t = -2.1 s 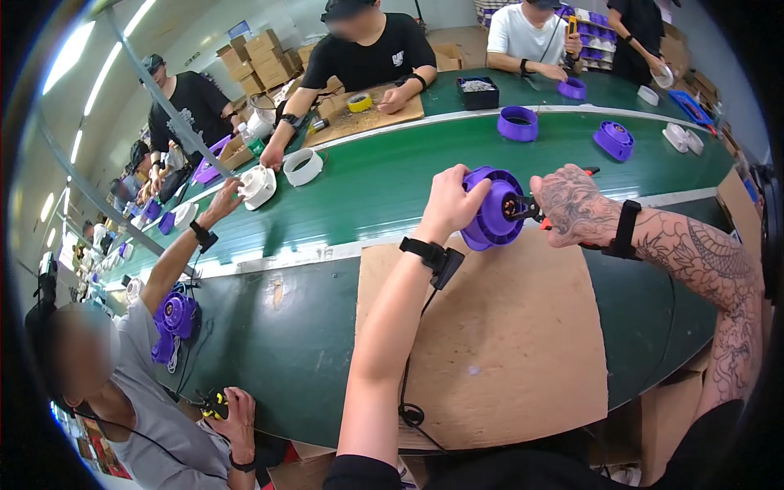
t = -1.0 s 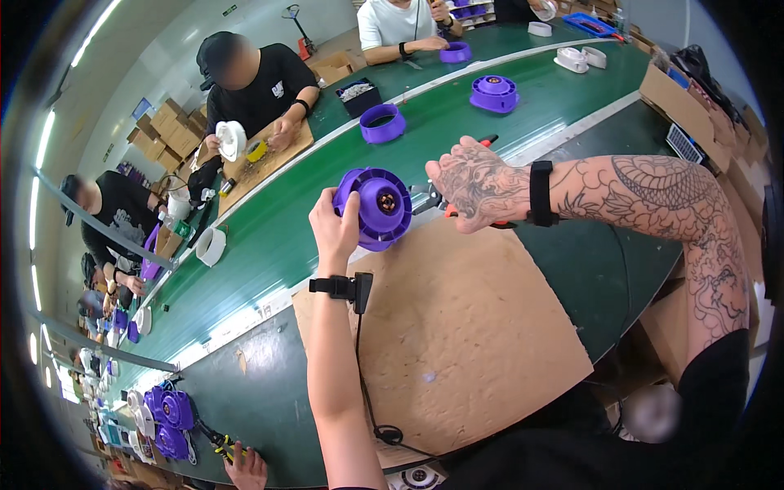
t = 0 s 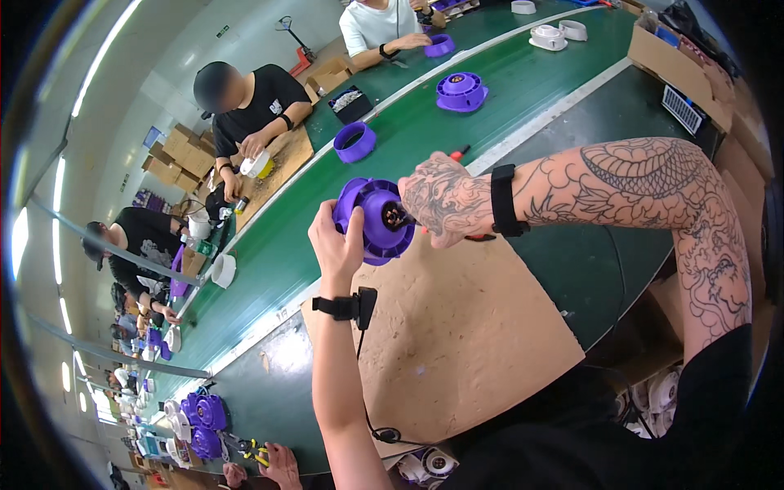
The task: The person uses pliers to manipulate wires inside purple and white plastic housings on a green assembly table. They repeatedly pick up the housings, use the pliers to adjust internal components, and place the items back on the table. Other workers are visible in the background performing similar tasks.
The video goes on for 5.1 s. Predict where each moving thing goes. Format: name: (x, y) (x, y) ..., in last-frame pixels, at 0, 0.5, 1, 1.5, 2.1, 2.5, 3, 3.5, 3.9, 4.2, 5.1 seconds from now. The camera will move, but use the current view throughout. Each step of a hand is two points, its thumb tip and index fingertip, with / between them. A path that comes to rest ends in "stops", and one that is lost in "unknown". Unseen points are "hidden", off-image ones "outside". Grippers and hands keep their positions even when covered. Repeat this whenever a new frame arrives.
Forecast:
orange-handled pliers: (414, 217) (424, 259) (424, 285) (416, 293) (421, 261) (428, 253) (442, 250) (444, 247) (445, 245) (443, 250) (442, 252)
purple plastic housing: (376, 220) (379, 265) (381, 290) (375, 293) (372, 250) (369, 249) (319, 271) (314, 240) (314, 240) (276, 233) (238, 259)
small green wired connector: (393, 216) (375, 258) (375, 287) (355, 312) (339, 282) (342, 277) (359, 272) (391, 262) (338, 269) (294, 260) (283, 244)
left hand: (359, 209)/(345, 207) (347, 256)/(340, 256) (358, 283)/(344, 285) (355, 288)/(333, 286) (355, 254)/(333, 250) (349, 250)/(325, 250) (285, 276)/(300, 269) (406, 254)/(403, 238) (352, 254)/(339, 251) (308, 243)/(295, 246) (374, 178)/(354, 163)
right hand: (440, 228)/(438, 214) (460, 266)/(441, 238) (458, 290)/(446, 268) (440, 294)/(423, 267) (447, 275)/(438, 255) (442, 265)/(448, 252) (456, 258)/(448, 273) (466, 246)/(452, 275) (462, 247)/(450, 276) (462, 249)/(453, 279) (457, 256)/(449, 281)

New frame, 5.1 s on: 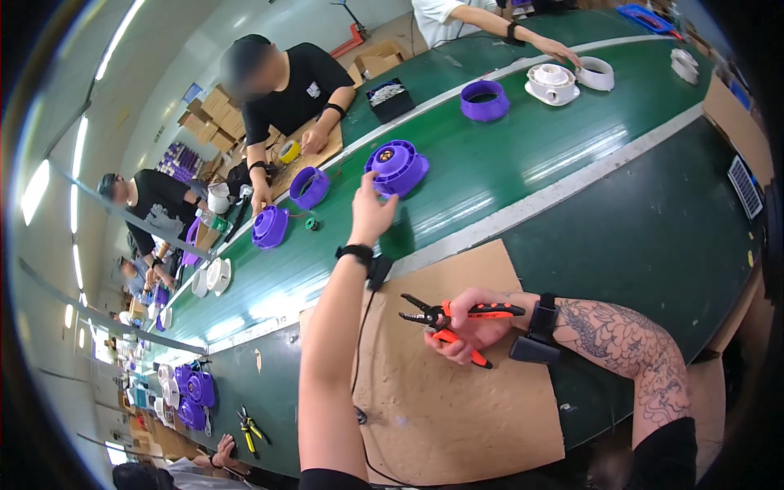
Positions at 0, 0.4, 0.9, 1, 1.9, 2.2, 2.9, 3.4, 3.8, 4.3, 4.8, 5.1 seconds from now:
orange-handled pliers: (441, 316) (443, 312) (448, 309) (447, 309) (444, 312) (473, 330) (429, 309) (382, 308) (372, 319) (371, 320) (380, 318) (379, 323)
purple plastic housing: (396, 168) (383, 180) (375, 193) (373, 194) (377, 316) (380, 314) (358, 325) (353, 330) (352, 332) (345, 337) (333, 346) (305, 348)
small green wired connector: (386, 154) (373, 168) (364, 180) (362, 182) (371, 306) (380, 308) (373, 316) (361, 322) (361, 324) (357, 327) (355, 331) (338, 335)
left hand: (396, 195)/(377, 174) (387, 207)/(368, 194) (365, 218)/(350, 214) (371, 216)/(353, 207) (347, 323)/(327, 296) (358, 326)/(345, 295) (346, 327)/(332, 296) (338, 322)/(329, 297) (339, 322)/(329, 297) (335, 321)/(323, 297) (335, 325)/(320, 302) (321, 326)/(294, 309)
right hand: (456, 326)/(441, 347) (461, 320)/(440, 343) (466, 313)/(449, 335) (466, 313)/(448, 336) (457, 331)/(437, 341) (487, 362)/(486, 337) (459, 320)/(444, 295) (422, 307)/(375, 278) (389, 306)/(364, 285) (409, 313)/(361, 288) (417, 318)/(386, 290) (396, 352)/(408, 314)

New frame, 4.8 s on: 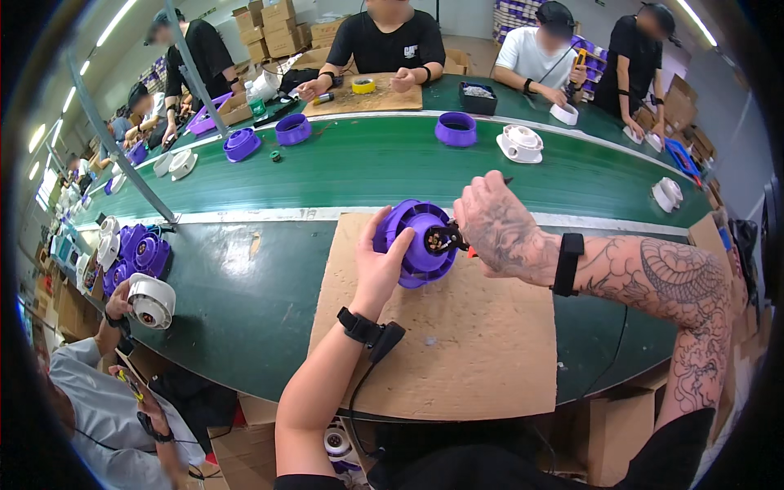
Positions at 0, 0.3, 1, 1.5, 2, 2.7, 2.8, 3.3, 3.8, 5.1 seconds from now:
orange-handled pliers: (464, 238) (463, 241) (498, 271) (502, 263) (504, 260) (493, 263) (498, 261) (496, 262) (499, 261) (519, 243)
purple plastic housing: (416, 244) (401, 231) (387, 229) (429, 140) stops
small green wired connector: (436, 240) (427, 235) (457, 240) (444, 239) (386, 191) (344, 170) (365, 172) (306, 159) stops
left hand: (411, 231)/(392, 208) (404, 225)/(378, 199) (355, 226)/(336, 237) (427, 221)/(427, 202) (432, 192)/(430, 187) (383, 171)/(370, 165) (400, 174)/(387, 166) (451, 220)/(450, 216) (462, 216)/(462, 216) (456, 214)/(455, 215)
right hand: (494, 249)/(488, 215) (475, 267)/(485, 245) (514, 293)/(496, 295) (522, 281)/(498, 295) (517, 277)/(494, 292) (502, 281)/(487, 295) (508, 282)/(490, 294) (503, 280)/(487, 293) (509, 280)/(489, 292) (528, 272)/(508, 256)

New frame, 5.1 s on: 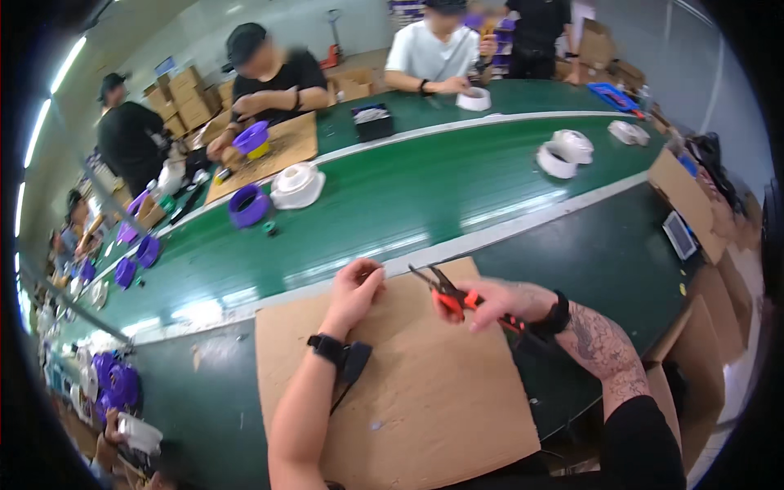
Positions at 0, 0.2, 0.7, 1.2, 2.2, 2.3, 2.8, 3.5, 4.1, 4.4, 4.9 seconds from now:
orange-handled pliers: (453, 295) (510, 213) (565, 165) (560, 173) (455, 323) (441, 377) (402, 390) (396, 315) (437, 303) (451, 308) (440, 310)
white plastic housing: (572, 146) (572, 146) (572, 146) (561, 145) (424, 345) (389, 382) (244, 430) (247, 428) (240, 430) (241, 434) (351, 338)
white plastic ring: (556, 160) (556, 160) (549, 161) (483, 156) stops
left hand: (382, 270)/(382, 271) (384, 270)/(384, 270) (379, 272)/(381, 272) (377, 273)/(378, 273) (388, 265)/(393, 288) (382, 288)/(401, 318) (320, 309)/(347, 299) (311, 305)/(332, 300) (305, 302)/(335, 294) (310, 304)/(335, 297) (309, 317)/(314, 339)
right hand: (471, 327)/(446, 311) (507, 235)/(507, 223) (556, 168)/(559, 171) (556, 177)/(566, 165) (473, 331)/(466, 298) (461, 380)/(446, 350) (422, 396)/(393, 364) (437, 324)/(408, 294) (459, 321)/(461, 295) (461, 336)/(463, 311) (467, 317)/(436, 344)

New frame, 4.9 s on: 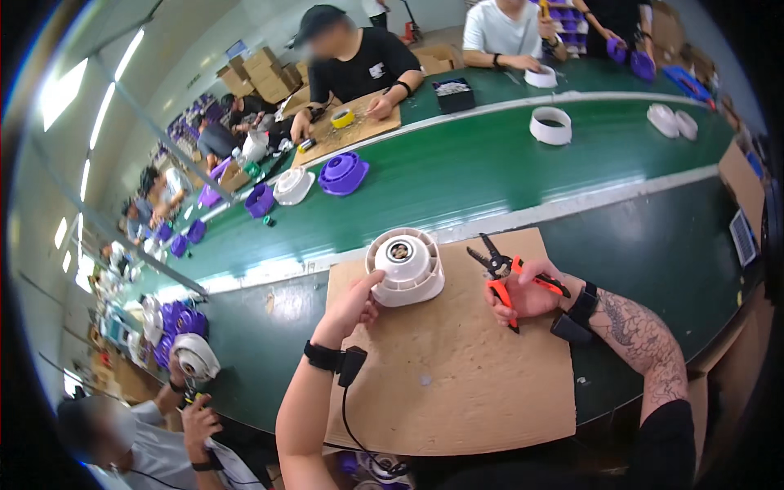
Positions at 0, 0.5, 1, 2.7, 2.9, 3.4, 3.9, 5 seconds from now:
white plastic housing: (404, 266) (374, 190) (284, 192) stops
left hand: (379, 270)/(382, 291) (375, 203)/(362, 189) (423, 184)/(428, 183) (446, 234)/(448, 231) stops

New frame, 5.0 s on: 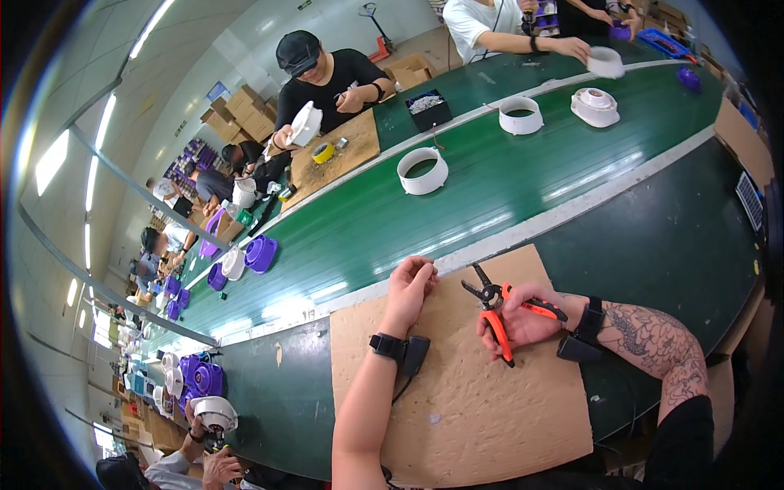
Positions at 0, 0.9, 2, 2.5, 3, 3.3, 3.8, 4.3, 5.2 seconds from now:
orange-handled pliers: (494, 298) (494, 295) (514, 260) (556, 150) (533, 159) (492, 278) (511, 348) (477, 308) (464, 314)
white plastic housing: (595, 107) (595, 107) (595, 107) (545, 119) (508, 146) (437, 253) (439, 315) (396, 359) (363, 374)
left hand: (430, 264)/(432, 263) (428, 263)/(431, 261) (431, 263)/(434, 262) (424, 256)/(426, 255) (431, 249)/(435, 250) (410, 233)/(437, 241) (424, 284)/(456, 281) (421, 329)/(420, 309) (399, 325)/(395, 320)
right hand: (509, 306)/(481, 332) (507, 307)/(483, 331) (507, 291)/(501, 268) (551, 155)/(555, 128) (534, 178)/(533, 153) (511, 296)/(492, 255) (533, 364)/(508, 322) (515, 316)/(491, 287) (496, 329)/(491, 303)

